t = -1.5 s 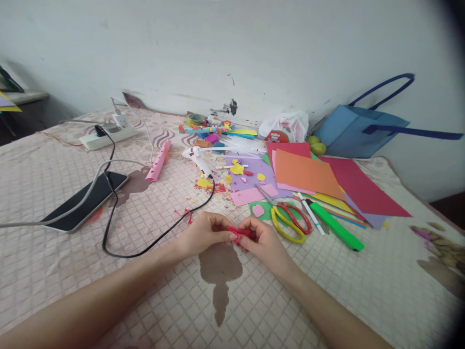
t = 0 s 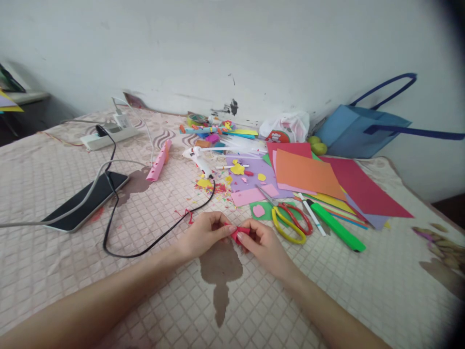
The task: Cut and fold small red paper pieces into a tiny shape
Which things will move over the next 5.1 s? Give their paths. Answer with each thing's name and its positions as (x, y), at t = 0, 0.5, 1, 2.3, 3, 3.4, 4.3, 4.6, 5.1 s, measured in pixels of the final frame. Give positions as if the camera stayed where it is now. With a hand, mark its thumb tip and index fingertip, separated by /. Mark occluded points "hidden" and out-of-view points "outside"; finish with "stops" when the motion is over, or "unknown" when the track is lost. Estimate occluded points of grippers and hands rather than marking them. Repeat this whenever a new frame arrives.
left hand: (238, 229)/(231, 235) (238, 228)/(229, 235) (238, 228)/(232, 236) (238, 230)/(231, 237) (237, 229)/(231, 236) (234, 216)/(233, 235) (238, 231)/(232, 238) stops
right hand: (238, 234)/(241, 239) (237, 234)/(240, 239) (237, 232)/(240, 238) (238, 233)/(239, 237) (239, 233)/(241, 239) (240, 232)/(243, 239) (239, 232)/(240, 238) (241, 231)/(242, 238) (243, 225)/(243, 237)

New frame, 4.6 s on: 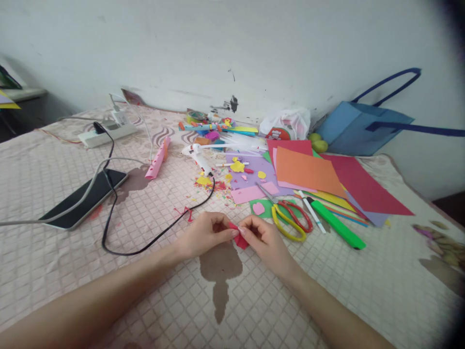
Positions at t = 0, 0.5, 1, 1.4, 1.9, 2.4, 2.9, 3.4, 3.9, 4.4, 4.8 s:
red paper piece: (240, 238) (238, 234) (238, 238) (239, 242) (241, 241) (242, 235) (240, 235) (240, 238) (240, 237) (240, 230) (239, 223)
left hand: (240, 232)/(234, 237) (239, 229)/(232, 236) (239, 233)/(231, 241) (241, 234)/(230, 242) (239, 225)/(233, 239) (245, 239)/(236, 248) (245, 248)/(235, 250) (242, 234)/(234, 239) (237, 222)/(229, 232) (236, 223)/(230, 230) (235, 222)/(229, 228)
right hand: (240, 229)/(241, 236) (242, 222)/(243, 235) (238, 229)/(240, 236) (239, 230)/(241, 239) (240, 229)/(244, 238) (243, 224)/(248, 235) (242, 225)/(246, 236) (242, 227)/(246, 237) (241, 226)/(244, 237) (236, 235)/(241, 236) (262, 215)/(262, 217)

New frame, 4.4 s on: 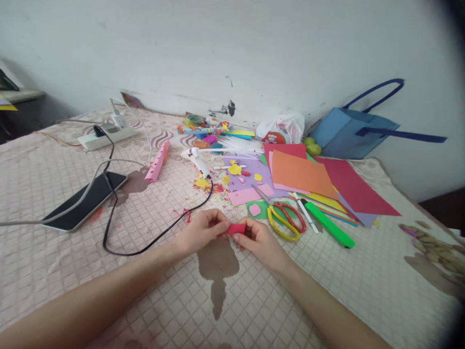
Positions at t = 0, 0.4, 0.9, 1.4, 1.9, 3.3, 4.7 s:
red paper piece: (237, 230) (237, 224) (234, 217) (239, 228) (226, 200) (220, 195) (218, 195)
scissors with yellow and red handles: (279, 214) (279, 214) (283, 210) (267, 224) hidden (246, 245) (246, 243)
left hand: (233, 224)/(228, 230) (233, 222)/(227, 228) (230, 217)/(224, 222) (237, 228)/(231, 231) (224, 202)/(219, 207) (219, 195)/(212, 199) (217, 194)/(211, 198)
right hand: (234, 235)/(238, 236) (258, 216)/(259, 218) (283, 211)/(289, 212) (244, 228)/(253, 224) unknown

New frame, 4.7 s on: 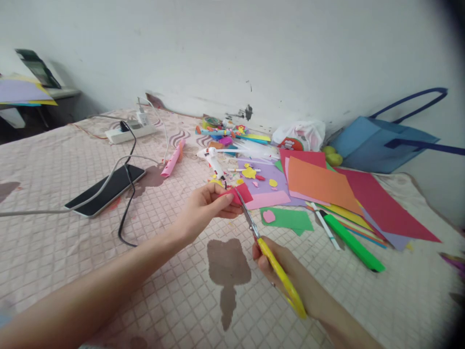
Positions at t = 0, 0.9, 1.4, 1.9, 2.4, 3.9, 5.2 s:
red paper piece: (235, 196) (236, 197) (235, 198) (245, 231) (251, 246) (253, 239) (254, 235)
scissors with yellow and red handles: (265, 250) (265, 250) (265, 250) (288, 219) (297, 223) stops
left hand: (235, 194)/(228, 199) (236, 196)/(231, 201) (237, 198)/(232, 203) (252, 228)/(244, 233) (255, 250)/(246, 251) (240, 244)/(253, 237) (256, 238)/(250, 237)
right hand: (250, 251)/(256, 262) (252, 257)/(260, 266) (249, 259)/(262, 265) (288, 224)/(294, 214) (254, 247)/(249, 248) (264, 242)/(257, 235) (258, 240)/(262, 244)

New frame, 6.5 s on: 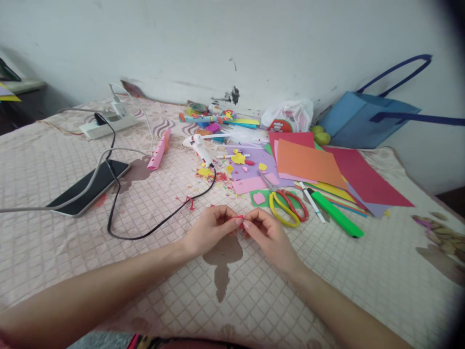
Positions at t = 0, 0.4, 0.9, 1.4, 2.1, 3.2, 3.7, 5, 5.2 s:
red paper piece: (240, 220) (240, 220) (240, 220) (239, 218) (239, 220) (240, 233) (242, 227) (243, 223) (244, 221)
left hand: (244, 220)/(239, 226) (244, 221)/(239, 226) (244, 220)/(239, 225) (241, 219)/(237, 223) (242, 220)/(238, 224) (240, 233)/(236, 237) (245, 226)/(239, 232) (249, 236)/(237, 240) (250, 237)/(238, 240)

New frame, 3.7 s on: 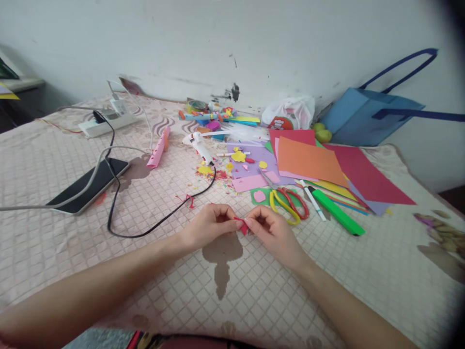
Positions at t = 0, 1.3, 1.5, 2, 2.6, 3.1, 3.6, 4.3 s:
left hand: (245, 224)/(239, 230) (249, 234)/(237, 238) (250, 235)/(238, 238) (248, 229)/(241, 233) (244, 217)/(238, 229) (243, 220)/(238, 224) (244, 222)/(237, 228) (240, 214)/(235, 220)
right hand: (247, 220)/(249, 227) (249, 216)/(251, 226) (250, 214)/(253, 225) (247, 215)/(252, 226) (246, 217)/(251, 227) (243, 220)/(247, 226) (245, 218)/(246, 223) (250, 216)/(248, 214)

